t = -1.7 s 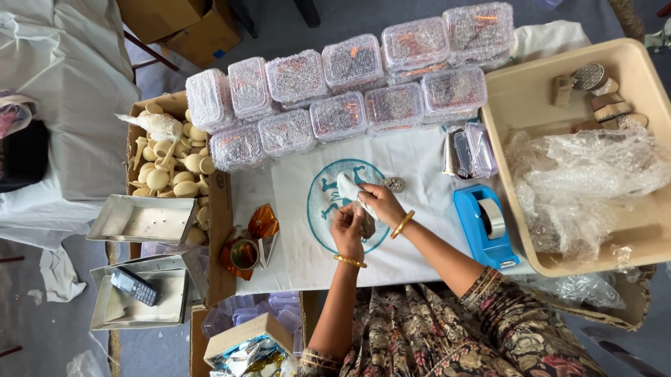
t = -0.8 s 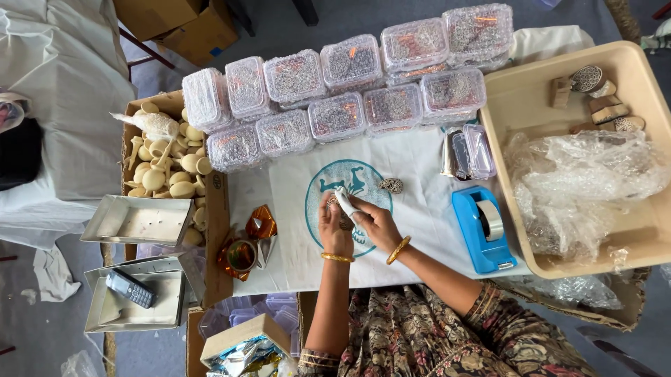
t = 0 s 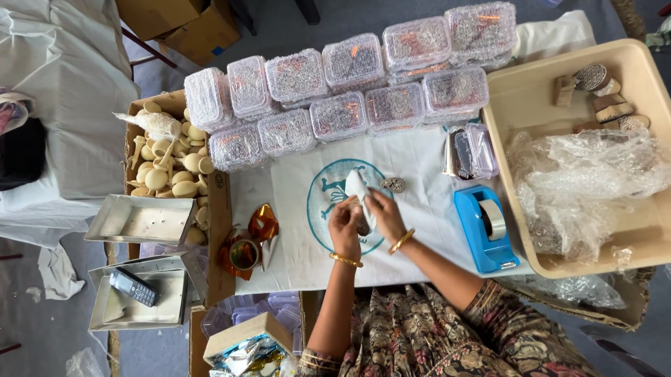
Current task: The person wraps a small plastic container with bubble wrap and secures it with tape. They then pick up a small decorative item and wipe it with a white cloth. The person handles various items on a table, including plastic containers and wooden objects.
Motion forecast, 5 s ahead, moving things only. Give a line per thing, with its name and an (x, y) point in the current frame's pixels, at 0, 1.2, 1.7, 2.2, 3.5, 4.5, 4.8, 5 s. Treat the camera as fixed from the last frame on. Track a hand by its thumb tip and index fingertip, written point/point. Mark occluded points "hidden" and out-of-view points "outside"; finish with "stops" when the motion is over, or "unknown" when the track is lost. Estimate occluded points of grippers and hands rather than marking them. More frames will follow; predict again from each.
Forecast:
white wiping cloth: (356, 188) (359, 211) (357, 208) (352, 205) (357, 197) (343, 201) (338, 211) (342, 204)
carved wooden printing block: (360, 221) (357, 223) (363, 230) (356, 226) (349, 210) (356, 221) hidden hidden
left hand: (352, 209)/(349, 201) (353, 228)/(344, 224) (369, 228)/(363, 219) (353, 221)/(346, 212) (351, 209)/(347, 196) (343, 206)/(354, 192) (327, 207)/(336, 188) (336, 206)/(347, 188)
right hand: (366, 200)/(361, 189) (363, 212)/(360, 205) (366, 209)/(363, 201) (361, 212)/(358, 201) (369, 203)/(361, 196) (358, 198)/(343, 185) (346, 227)/(339, 209) (350, 208)/(342, 190)

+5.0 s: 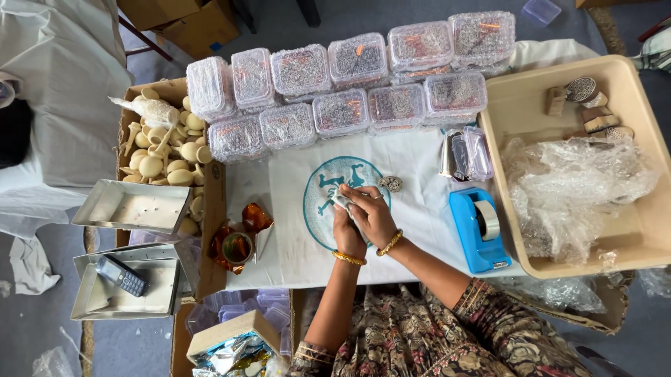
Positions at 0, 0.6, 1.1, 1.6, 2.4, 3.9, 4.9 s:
white wiping cloth: (342, 201) (351, 195) (354, 192) (362, 186) (365, 209) (381, 183) (375, 221)
carved wooden printing block: hidden hidden (351, 208) (359, 211) (346, 212) (377, 210) (348, 210)
left hand: (335, 203)/(346, 186) (346, 204)/(360, 191) (336, 202)/(350, 183) (345, 202)/(361, 190) (349, 204)/(330, 186) (373, 207)/(378, 193) (332, 203)/(344, 191)
right hand: (349, 206)/(343, 187) (355, 195)/(348, 178) (358, 183)/(354, 169) (368, 182)/(366, 177) (366, 206)/(365, 198) (387, 172)/(388, 167) (367, 224)/(367, 215)

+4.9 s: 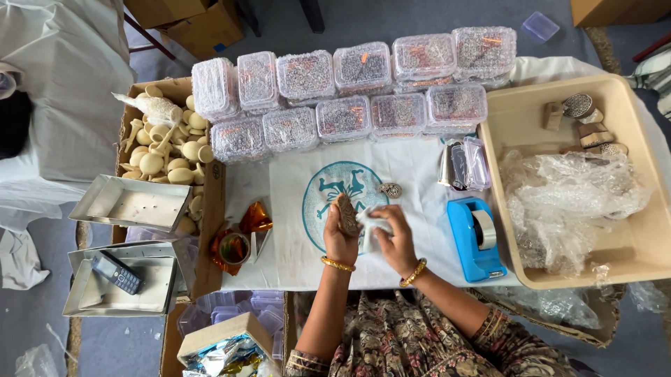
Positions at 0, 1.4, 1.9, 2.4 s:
white wiping cloth: (374, 225) (370, 215) (372, 249) (360, 219)
carved wooden printing block: (347, 214) (363, 220) (331, 211) (349, 216)
left hand: (332, 207)/(343, 195) (353, 212)/(366, 197) (313, 207)/(320, 192) (340, 210)/(348, 196)
right hand: (366, 228)/(366, 220) (369, 202)/(369, 195) (375, 246)/(365, 238) (355, 234)/(358, 210)

